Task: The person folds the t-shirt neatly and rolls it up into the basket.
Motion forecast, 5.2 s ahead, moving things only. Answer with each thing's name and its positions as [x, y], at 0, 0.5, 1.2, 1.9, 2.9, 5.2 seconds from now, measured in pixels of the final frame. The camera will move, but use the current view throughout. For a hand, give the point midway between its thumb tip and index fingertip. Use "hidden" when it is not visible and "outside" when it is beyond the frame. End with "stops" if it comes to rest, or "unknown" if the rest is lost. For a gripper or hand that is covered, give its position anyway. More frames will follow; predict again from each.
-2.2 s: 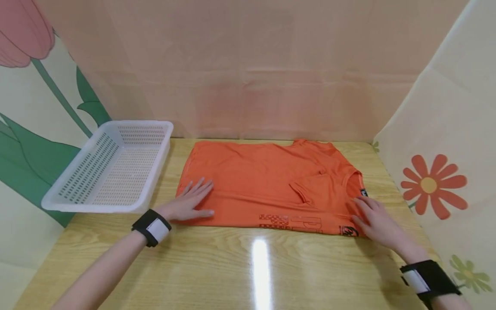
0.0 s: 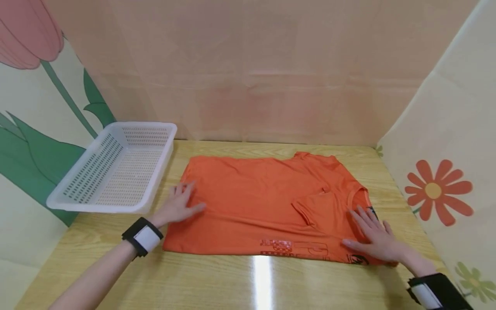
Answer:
left hand: [213, 193] [209, 159] [201, 156] [210, 152] [200, 153] [205, 187]
right hand: [359, 223] [356, 185] [349, 176] [347, 167] [355, 160] [367, 183]

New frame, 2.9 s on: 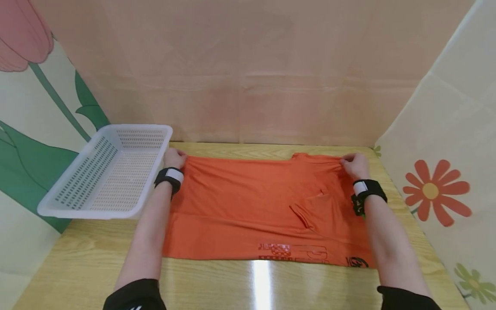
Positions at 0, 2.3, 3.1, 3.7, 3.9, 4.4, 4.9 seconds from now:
left hand: [197, 155] [202, 190] [227, 196] [255, 191] [302, 194] [333, 199] [308, 223]
right hand: [353, 160] [366, 184] [340, 179] [357, 197] [359, 194] [367, 198] [368, 194]

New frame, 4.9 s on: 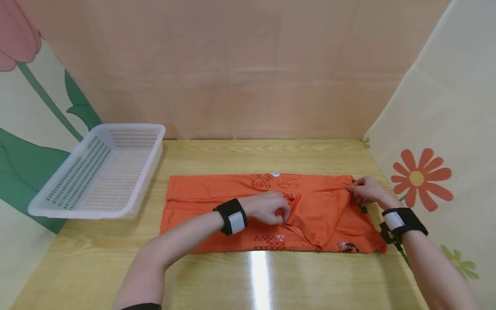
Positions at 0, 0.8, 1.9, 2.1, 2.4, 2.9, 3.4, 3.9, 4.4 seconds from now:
orange t-shirt: [270, 214] [270, 213] [268, 213] [268, 212] [268, 213] [268, 212] [268, 211] [267, 210] [260, 210]
left hand: [299, 221] [308, 220] [224, 194] [224, 193] [235, 202] [238, 210] [234, 210] [235, 217] [239, 228]
right hand: [361, 191] [358, 200] [359, 186] [360, 187] [351, 183] [334, 201] [336, 195] [326, 179] [311, 169]

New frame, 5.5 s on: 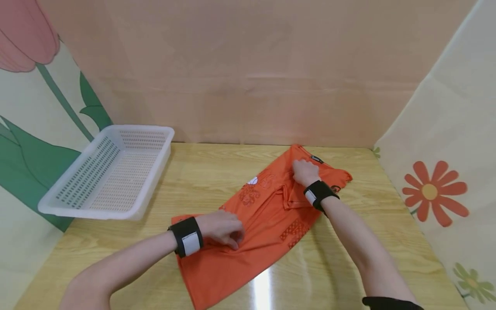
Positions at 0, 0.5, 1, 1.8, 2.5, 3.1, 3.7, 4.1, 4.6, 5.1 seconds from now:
orange t-shirt: [262, 220] [264, 219] [266, 220] [270, 220] [273, 220] stops
left hand: [250, 247] [259, 257] [264, 260] [285, 263] [281, 254] [257, 263] [261, 260] [265, 240] [260, 225] [261, 216]
right hand: [309, 172] [295, 166] [295, 166] [280, 167] [281, 167] [302, 233] [308, 247] [311, 235] [316, 235] [315, 218]

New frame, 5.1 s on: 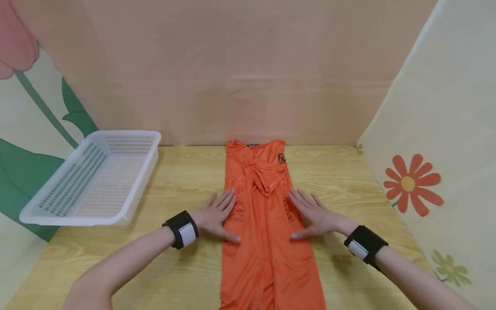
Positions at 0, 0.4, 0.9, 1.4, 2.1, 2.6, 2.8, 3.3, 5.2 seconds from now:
left hand: [251, 215] [244, 204] [262, 191] [262, 196] [255, 248] [238, 292] [238, 305] [244, 303] [256, 291]
right hand: [303, 215] [299, 207] [290, 171] [296, 168] [302, 239] [319, 279] [325, 286] [327, 300] outside

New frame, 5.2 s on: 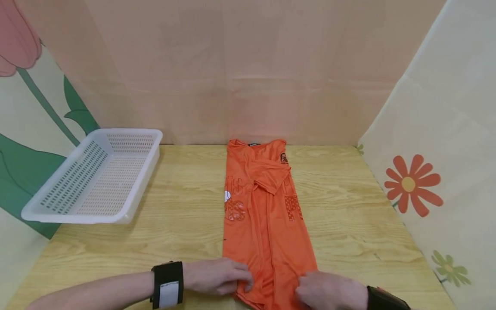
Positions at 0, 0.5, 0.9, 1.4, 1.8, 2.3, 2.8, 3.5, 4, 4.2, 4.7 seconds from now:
left hand: [257, 290] [260, 292] [254, 302] [259, 298] [258, 293] [252, 290] [256, 287] [260, 300] [259, 296] [259, 288] [253, 280]

